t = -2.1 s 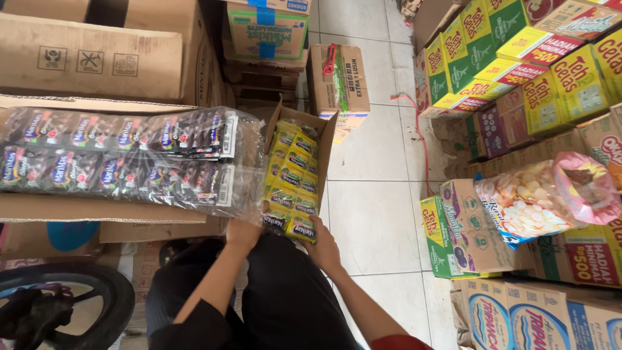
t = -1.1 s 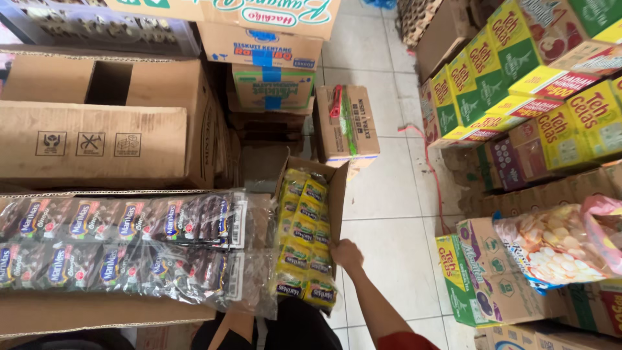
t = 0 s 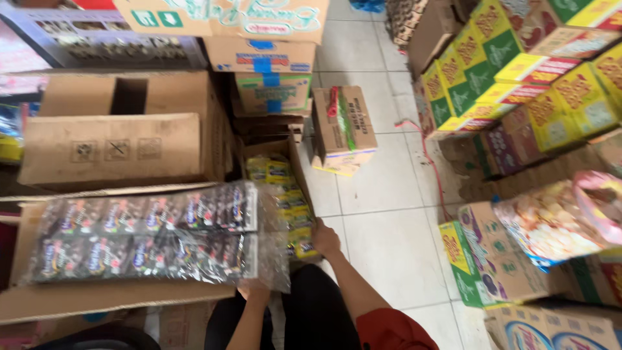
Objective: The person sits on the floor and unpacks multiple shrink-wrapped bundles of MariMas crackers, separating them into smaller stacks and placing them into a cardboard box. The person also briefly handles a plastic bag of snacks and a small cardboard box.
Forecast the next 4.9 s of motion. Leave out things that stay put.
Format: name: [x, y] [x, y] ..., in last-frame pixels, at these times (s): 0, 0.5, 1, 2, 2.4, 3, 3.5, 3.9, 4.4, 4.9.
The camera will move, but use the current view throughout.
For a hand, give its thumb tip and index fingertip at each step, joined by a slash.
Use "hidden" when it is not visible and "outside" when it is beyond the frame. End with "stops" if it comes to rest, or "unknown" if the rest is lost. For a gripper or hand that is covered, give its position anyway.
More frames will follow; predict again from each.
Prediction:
open MariMas carton of yellow sachets: [282, 199] [283, 202] [282, 207] [283, 222] stops
pink-rimmed plastic bag of snacks: [558, 219] [558, 219] [558, 219] [558, 219] [558, 219] [560, 233] [541, 240] [514, 254] [476, 214] [464, 171]
left hand: [278, 265]/[258, 275] [298, 242]/[293, 244] [320, 243]/[311, 247] [432, 277]/[424, 276] [442, 270]/[433, 274] [500, 240]/[486, 214] [482, 244]/[473, 220] [460, 254]/[452, 251] [410, 215]/[409, 216] [401, 177]/[400, 177]
right hand: [309, 220]/[314, 212] [296, 237]/[308, 213] [307, 240]/[309, 239] [456, 276]/[452, 272] [455, 286]/[449, 282] [510, 286]/[547, 319] [498, 282]/[511, 299] [477, 310]/[478, 328] [452, 271]/[458, 273] [441, 218]/[446, 224]

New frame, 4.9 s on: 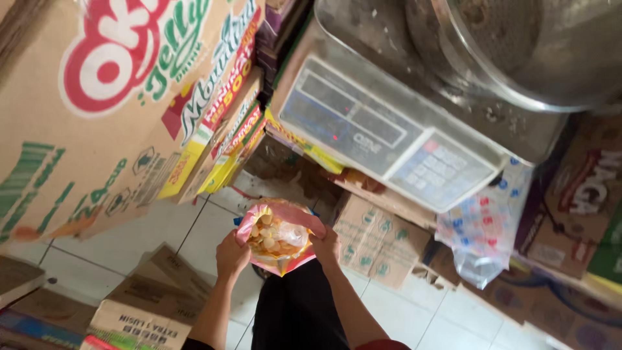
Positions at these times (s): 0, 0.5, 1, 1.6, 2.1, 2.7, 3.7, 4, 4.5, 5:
pink-rimmed plastic bag of snacks: [279, 235] [275, 171] [274, 170] [276, 178] [276, 178] hidden hidden hidden hidden hidden
small green-taped box marked EXTRA 1 LUSIN: [139, 328] [139, 328] [139, 328] [139, 328] [139, 328] [148, 328] [179, 295] [224, 313] [240, 329] [236, 317]
red box cutter: [100, 343] [100, 343] [100, 343] [100, 343] [100, 343] [100, 343] [130, 275] [194, 334] outside outside
left hand: [244, 236]/[244, 229] [268, 185]/[256, 173] [282, 203]/[275, 196] [253, 265]/[242, 261] [251, 300]/[230, 313] [208, 259]/[184, 273] [207, 286]/[221, 307] [249, 287]/[264, 289] [263, 300]/[270, 299] [265, 297]/[273, 289]
right hand: [307, 230]/[316, 222] [294, 176]/[303, 153] [288, 182]/[300, 162] [255, 227]/[255, 211] [232, 274]/[225, 260] [152, 280]/[114, 300] [116, 264]/[105, 245] [189, 304]/[172, 301] [231, 328]/[220, 339] [196, 320]/[188, 319]

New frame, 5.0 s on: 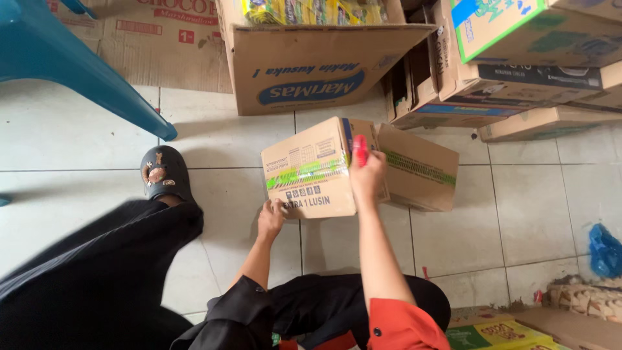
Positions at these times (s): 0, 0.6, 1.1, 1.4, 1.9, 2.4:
small green-taped box marked EXTRA 1 LUSIN: [319, 169] [320, 180] [277, 194] [269, 198] stops
red box cutter: [361, 154] [370, 168] [335, 178] [320, 192] [271, 222] [269, 224]
left hand: [282, 187]/[268, 189] [278, 176]/[272, 169] [208, 193]/[214, 207] [222, 201]/[206, 204] [260, 198]/[276, 209] [269, 188]/[279, 185]
right hand: [353, 149]/[359, 145] [362, 166]/[372, 171] [327, 170]/[336, 180] [310, 176]/[313, 192] [262, 219]/[258, 194] [265, 230]/[272, 196]

